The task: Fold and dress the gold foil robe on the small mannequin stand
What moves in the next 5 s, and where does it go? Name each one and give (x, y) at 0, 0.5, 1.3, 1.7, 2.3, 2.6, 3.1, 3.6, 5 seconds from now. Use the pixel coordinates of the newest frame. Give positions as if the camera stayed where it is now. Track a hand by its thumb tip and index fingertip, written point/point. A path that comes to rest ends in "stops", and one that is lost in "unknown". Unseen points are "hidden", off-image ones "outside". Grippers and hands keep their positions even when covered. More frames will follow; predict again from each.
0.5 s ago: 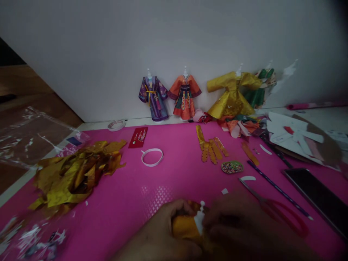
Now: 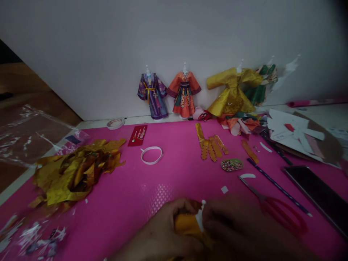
right hand: (208, 225)/(212, 238) (205, 221)/(208, 237) (209, 218)/(209, 230) (206, 218)/(210, 233) (207, 225)/(202, 227) (207, 225)/(201, 227) (205, 225)/(200, 227) (204, 228)/(200, 227) (208, 218)/(205, 226)

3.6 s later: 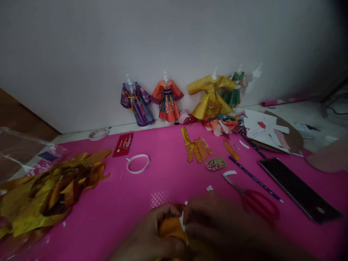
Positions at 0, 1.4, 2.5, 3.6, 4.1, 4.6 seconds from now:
small white mannequin in gold robe: (177, 236) (177, 238) (178, 240) (175, 256) outside (194, 259)
left hand: (183, 257)/(186, 225) (183, 259)/(184, 223) (183, 260)/(184, 223) (172, 223)/(181, 207) (159, 226)/(165, 187) (179, 248)/(156, 184)
right hand: (190, 232)/(186, 232) (193, 221)/(190, 230) (196, 221)/(191, 228) (188, 185)/(186, 189) unknown

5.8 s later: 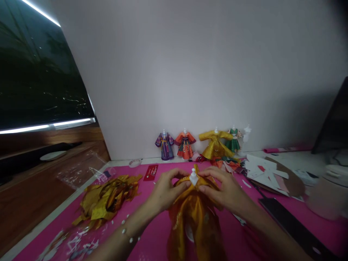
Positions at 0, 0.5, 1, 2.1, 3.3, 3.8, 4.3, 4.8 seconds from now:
left hand: (190, 182)/(190, 177) (192, 182)/(191, 179) (193, 181)/(191, 180) (194, 185)/(193, 181) (169, 189)/(170, 188) (181, 183)/(183, 181) (185, 178)/(187, 181) (188, 176)/(191, 180)
right hand: (201, 185)/(197, 177) (199, 183)/(195, 179) (198, 183)/(197, 180) (198, 186)/(195, 181) (210, 179)/(207, 176) (193, 173)/(190, 171) (195, 171)/(193, 174) (195, 172)/(194, 176)

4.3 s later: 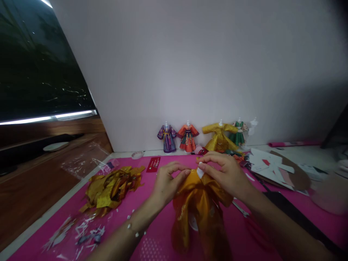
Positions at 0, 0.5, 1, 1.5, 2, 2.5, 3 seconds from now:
left hand: (189, 170)/(192, 174) (193, 169)/(195, 172) (199, 175)/(200, 171) (201, 172)/(202, 172) (199, 173)/(200, 172) (200, 176)/(199, 171) (202, 187)/(200, 168)
right hand: (200, 163)/(198, 166) (201, 164)/(199, 168) (201, 164)/(200, 169) (200, 165)/(198, 169) (208, 173)/(203, 171) (203, 173)/(200, 173) (211, 172)/(204, 167)

